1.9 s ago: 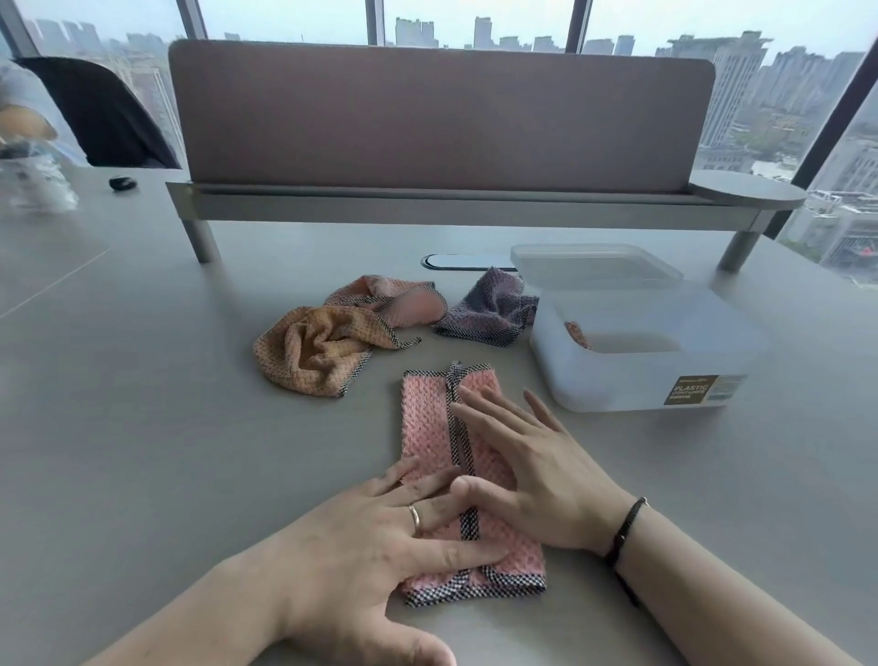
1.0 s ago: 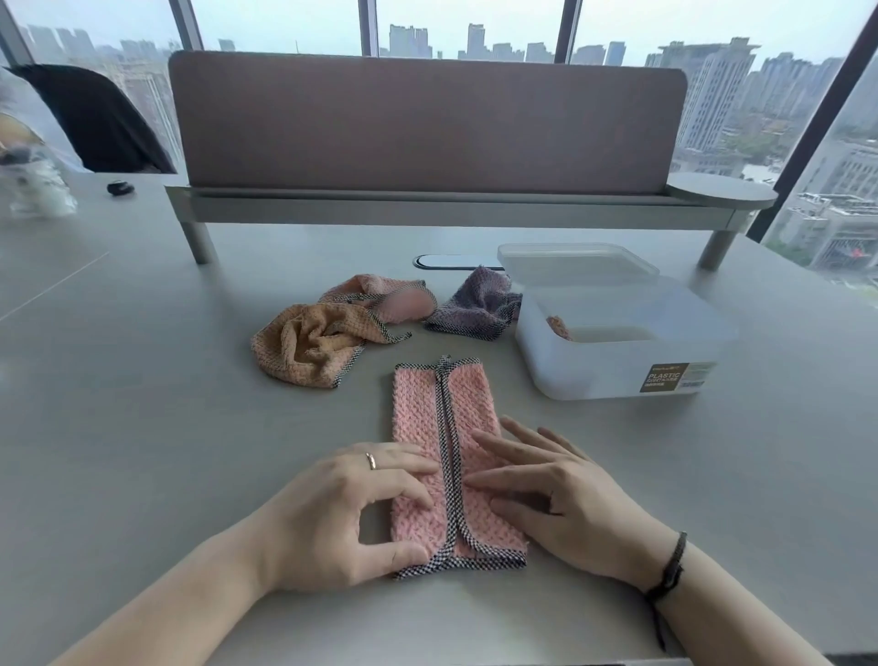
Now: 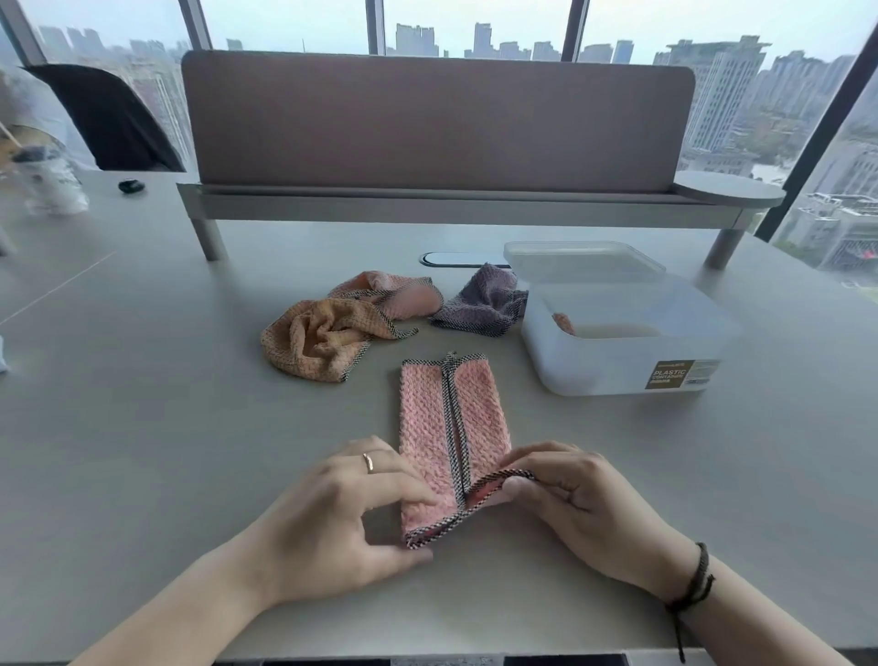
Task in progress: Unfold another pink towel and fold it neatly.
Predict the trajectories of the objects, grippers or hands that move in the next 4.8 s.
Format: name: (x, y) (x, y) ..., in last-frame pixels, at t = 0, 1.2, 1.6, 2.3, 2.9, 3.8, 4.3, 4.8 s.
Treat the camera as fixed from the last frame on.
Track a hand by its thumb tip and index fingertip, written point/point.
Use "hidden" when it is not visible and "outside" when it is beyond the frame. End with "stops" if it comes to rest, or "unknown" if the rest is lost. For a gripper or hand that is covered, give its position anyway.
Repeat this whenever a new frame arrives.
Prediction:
pink towel with checkered trim: (456, 446) (455, 424) (455, 419) (452, 421) (450, 406) (451, 408) (451, 389) (449, 399)
left hand: (436, 555)/(441, 501) (433, 453)/(430, 424) (458, 518)/(475, 470) (434, 495)/(455, 455) (414, 435)/(420, 422) (430, 411)/(415, 395) (458, 454)/(458, 407) (449, 457)/(459, 396)
right hand: (503, 479)/(495, 490) (483, 465)/(488, 418) (501, 446)/(509, 432) (480, 484)/(462, 454) (493, 446)/(495, 430) (480, 424)/(484, 395) (452, 446)/(449, 395) (467, 429)/(451, 401)

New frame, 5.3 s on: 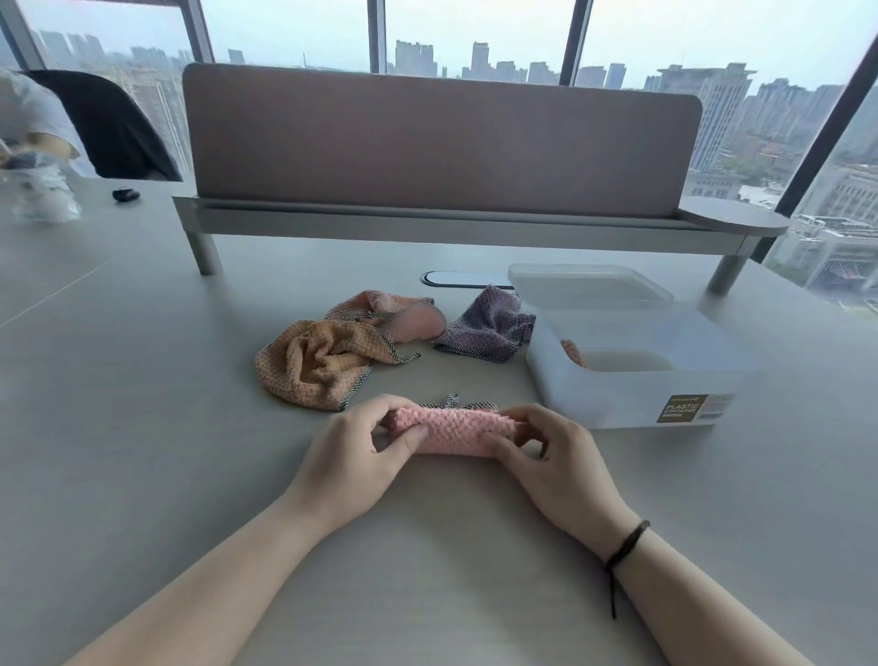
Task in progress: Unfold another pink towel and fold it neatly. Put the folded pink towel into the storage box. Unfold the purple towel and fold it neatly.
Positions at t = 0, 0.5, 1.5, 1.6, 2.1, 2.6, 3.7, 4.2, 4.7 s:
pink towel with checkered trim: (454, 430) (448, 423) (430, 430) (436, 446) (443, 469) (631, 313) (604, 354) stops
purple towel: (487, 327) (487, 327) (487, 327) (487, 327) (487, 327) hidden (501, 319) (476, 369) (484, 390)
left hand: (425, 431)/(420, 414) (426, 404)/(412, 402) (406, 382)/(407, 373) (422, 393)/(420, 379) (434, 394)/(426, 392) (568, 260)/(564, 279) (526, 365)/(510, 336) (443, 431)/(458, 395) (461, 406)/(470, 391)
right hand: (485, 441)/(493, 428) (476, 404)/(489, 400) (455, 468)/(461, 417) (443, 432)/(442, 401) (419, 409)/(448, 448) (621, 263)/(628, 312) (611, 279)/(613, 287) (456, 438)/(452, 384) (480, 413)/(500, 418)

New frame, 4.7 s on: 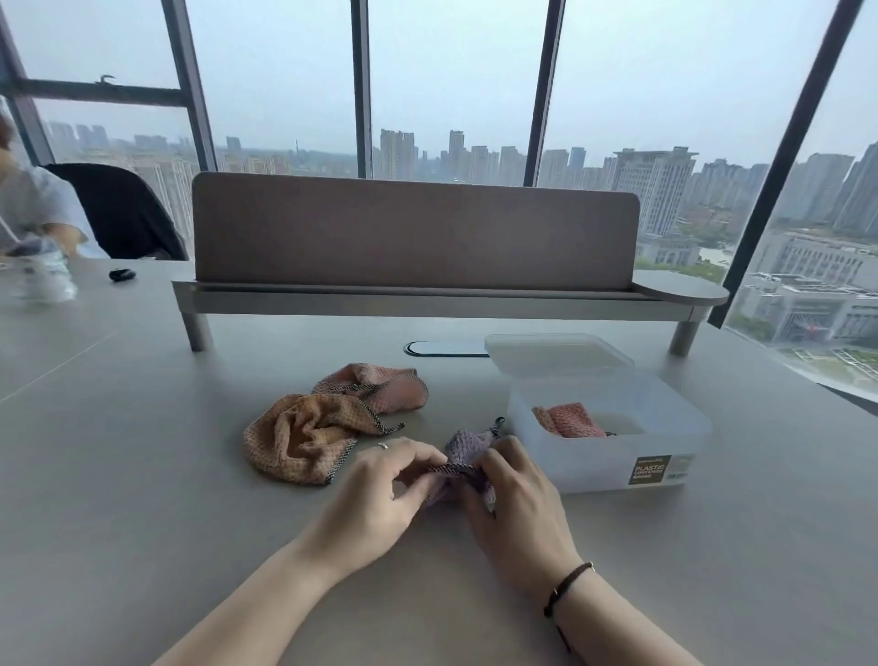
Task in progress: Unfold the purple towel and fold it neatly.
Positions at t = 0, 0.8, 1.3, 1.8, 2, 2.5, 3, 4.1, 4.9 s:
purple towel: (462, 460) (386, 483) (403, 485) (417, 471) (419, 464) (404, 588) (393, 562) (394, 584) (392, 580)
left hand: (442, 477)/(449, 462) (378, 390)/(380, 387) (305, 359)/(300, 345) (321, 395)/(307, 343) (264, 410)/(271, 345) (318, 488)/(323, 468) (319, 464)/(320, 448) (283, 532)/(302, 521) (351, 655)/(344, 627)
right hand: (460, 482)/(479, 486) (421, 506)/(431, 510) (499, 446)/(498, 458) (497, 409)/(505, 476) (557, 416)/(557, 464) (488, 469)/(497, 483) (477, 461)/(480, 460) (516, 532)/(496, 533) outside/(452, 655)

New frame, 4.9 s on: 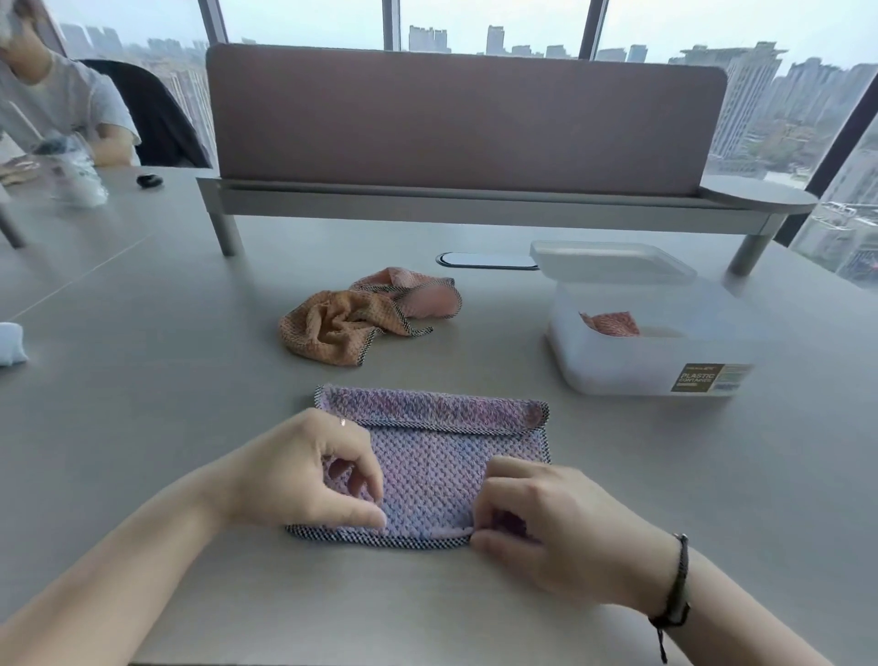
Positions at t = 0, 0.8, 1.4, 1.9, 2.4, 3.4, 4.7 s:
purple towel: (428, 464) (433, 441) (433, 443) (438, 442) (445, 484) (469, 434) (473, 436)
left hand: (390, 522)/(382, 499) (381, 449)/(377, 437) (367, 442)/(365, 429) (375, 436)/(353, 419) (412, 501)/(410, 498) (462, 433)/(455, 363) (429, 446)/(445, 427)
right hand: (473, 543)/(486, 531) (504, 510)/(490, 468) (524, 441)/(535, 434) (537, 464)/(541, 457) (502, 444)/(530, 435) (471, 474)/(472, 377) (534, 515)/(488, 468)

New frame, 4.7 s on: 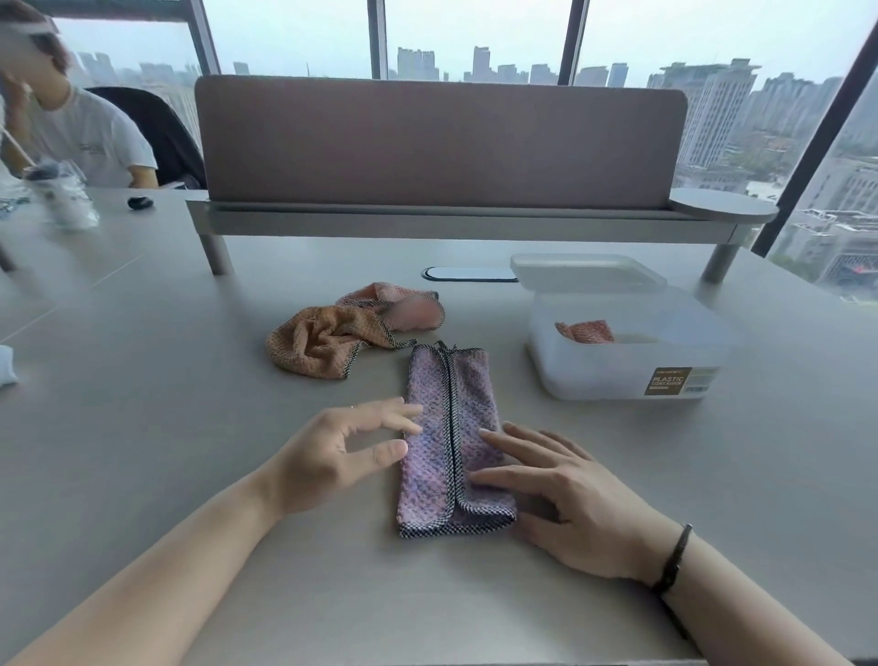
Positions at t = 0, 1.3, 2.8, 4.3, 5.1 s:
purple towel: (451, 442) (455, 413) (451, 401) (458, 416) (455, 413)
left hand: (408, 453)/(424, 435) (434, 439)/(431, 419) (417, 439)/(435, 424) (433, 427)/(439, 408) (427, 436)/(437, 420)
right hand: (511, 516)/(466, 473) (487, 452)/(490, 405) (478, 470)/(493, 451) (483, 435)/(482, 418) (473, 448)/(479, 425)

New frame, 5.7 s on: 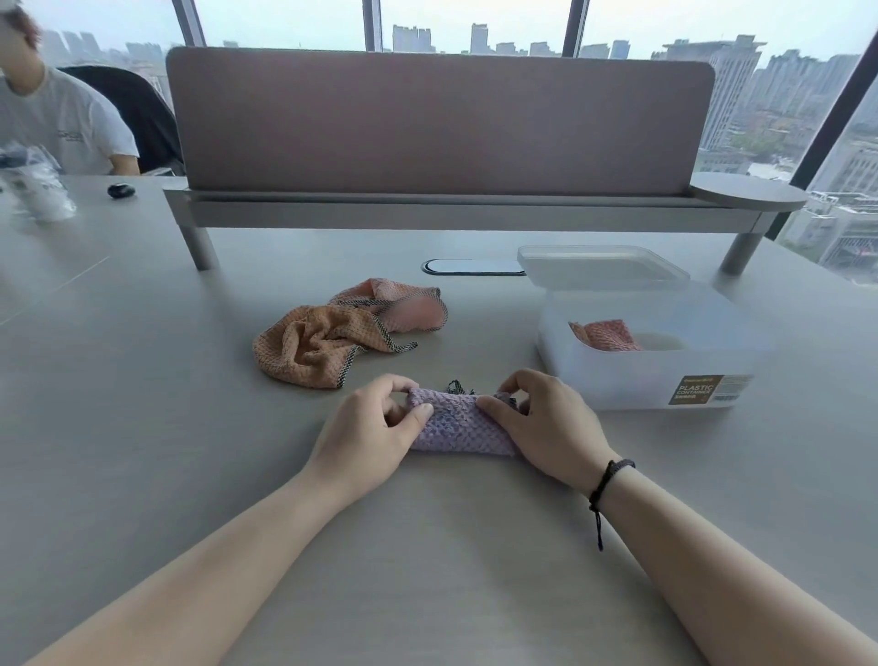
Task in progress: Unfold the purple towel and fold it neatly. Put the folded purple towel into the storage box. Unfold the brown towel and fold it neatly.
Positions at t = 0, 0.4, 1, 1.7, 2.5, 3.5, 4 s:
purple towel: (460, 422) (451, 426) (465, 438) (634, 346) (663, 334) stops
brown towel: (317, 345) (317, 345) (317, 345) (317, 345) (317, 345) (304, 348) (394, 384)
left hand: (427, 405)/(420, 397) (417, 402)/(402, 391) (452, 400)/(429, 413) (645, 282)/(616, 265) (644, 315)/(647, 306) (376, 383)/(376, 366) (391, 342)/(394, 348)
right hand: (479, 395)/(503, 403) (471, 405)/(499, 414) (484, 448)/(517, 445) (633, 309)/(627, 341) (694, 329)/(696, 346) (396, 400)/(403, 357) (427, 388)/(450, 392)

